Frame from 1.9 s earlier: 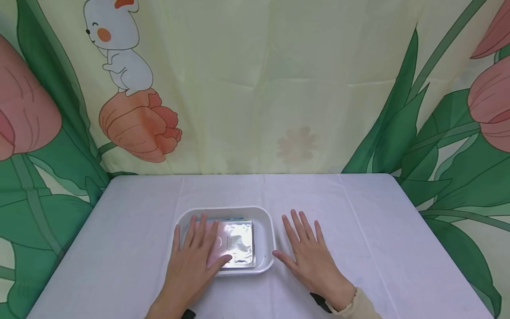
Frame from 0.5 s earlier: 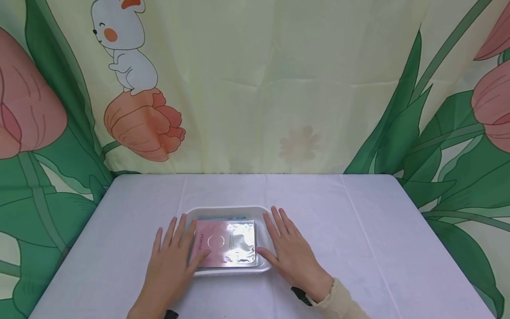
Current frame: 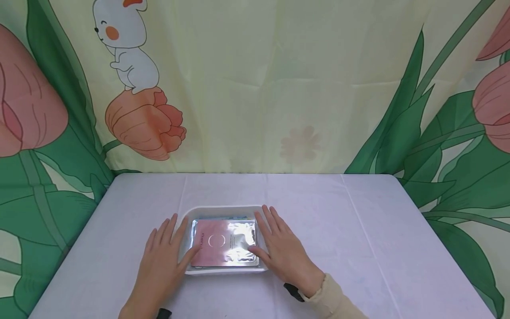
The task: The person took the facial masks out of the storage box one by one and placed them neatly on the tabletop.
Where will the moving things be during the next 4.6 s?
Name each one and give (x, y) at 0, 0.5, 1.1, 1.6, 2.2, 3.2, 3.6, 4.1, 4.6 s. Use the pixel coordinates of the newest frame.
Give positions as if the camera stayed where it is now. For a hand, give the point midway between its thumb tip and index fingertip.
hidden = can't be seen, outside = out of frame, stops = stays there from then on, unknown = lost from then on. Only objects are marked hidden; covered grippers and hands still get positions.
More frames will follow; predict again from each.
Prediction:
left hand: (195, 234) (185, 230) (177, 231) stops
right hand: (256, 231) (250, 231) (245, 235) (243, 238) (246, 237) (247, 244) (245, 238) (246, 234) (246, 233)

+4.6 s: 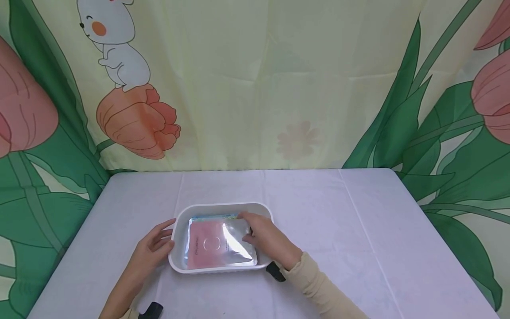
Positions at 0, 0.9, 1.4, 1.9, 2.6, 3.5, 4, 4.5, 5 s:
pink and silver facial mask packet: (222, 244) (225, 244) (229, 242) (236, 235) (263, 211) (288, 198) (300, 193) (306, 192) (304, 197)
right hand: (242, 230) (244, 230) (248, 224) (259, 216) (284, 198) (310, 183) (321, 180) (328, 178) (325, 183)

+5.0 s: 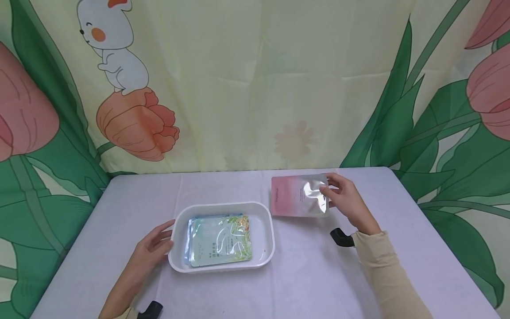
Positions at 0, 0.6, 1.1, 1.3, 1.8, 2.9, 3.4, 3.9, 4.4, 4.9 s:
pink and silver facial mask packet: (300, 196) (295, 203) (292, 204) stops
right hand: (322, 182) (317, 189) (314, 192) (314, 192) (316, 190) (297, 186) (283, 194) (271, 205) (260, 214) (248, 220)

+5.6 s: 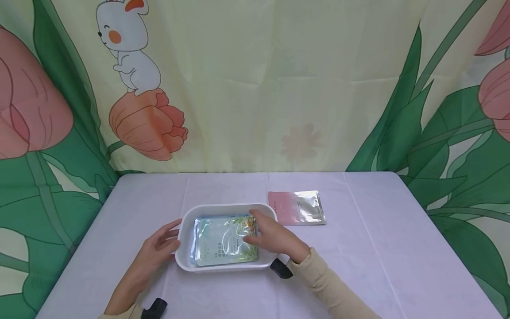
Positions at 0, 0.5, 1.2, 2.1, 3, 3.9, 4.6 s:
green floral facial mask packet: (227, 240) (226, 243) (224, 245) (223, 246) (220, 244) (230, 232) (244, 223)
right hand: (247, 226) (247, 227) (247, 229) (240, 243) (240, 235) (251, 222) (267, 215)

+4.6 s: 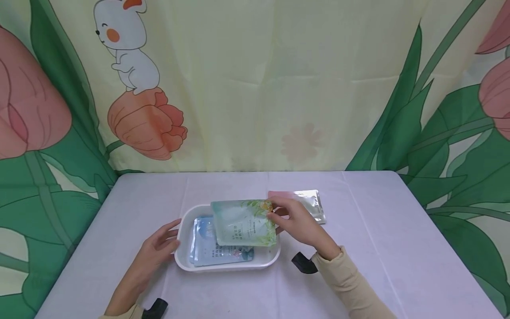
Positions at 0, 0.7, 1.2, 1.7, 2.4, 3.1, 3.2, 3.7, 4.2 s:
green floral facial mask packet: (244, 222) (261, 216) (272, 213) (284, 209) (300, 204) (321, 198) (323, 198) (332, 198) (338, 199)
right hand: (266, 215) (282, 208) (295, 206) (309, 202) (327, 195) (348, 188) (350, 187) (358, 186) (364, 187)

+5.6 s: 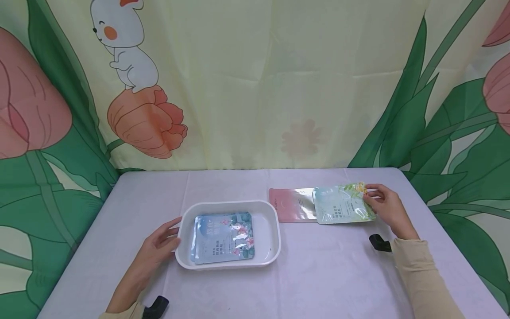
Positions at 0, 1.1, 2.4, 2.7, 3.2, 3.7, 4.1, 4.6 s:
right hand: (368, 192) (370, 198) (341, 191) (329, 193) (312, 197) (296, 206) (285, 211) (273, 217)

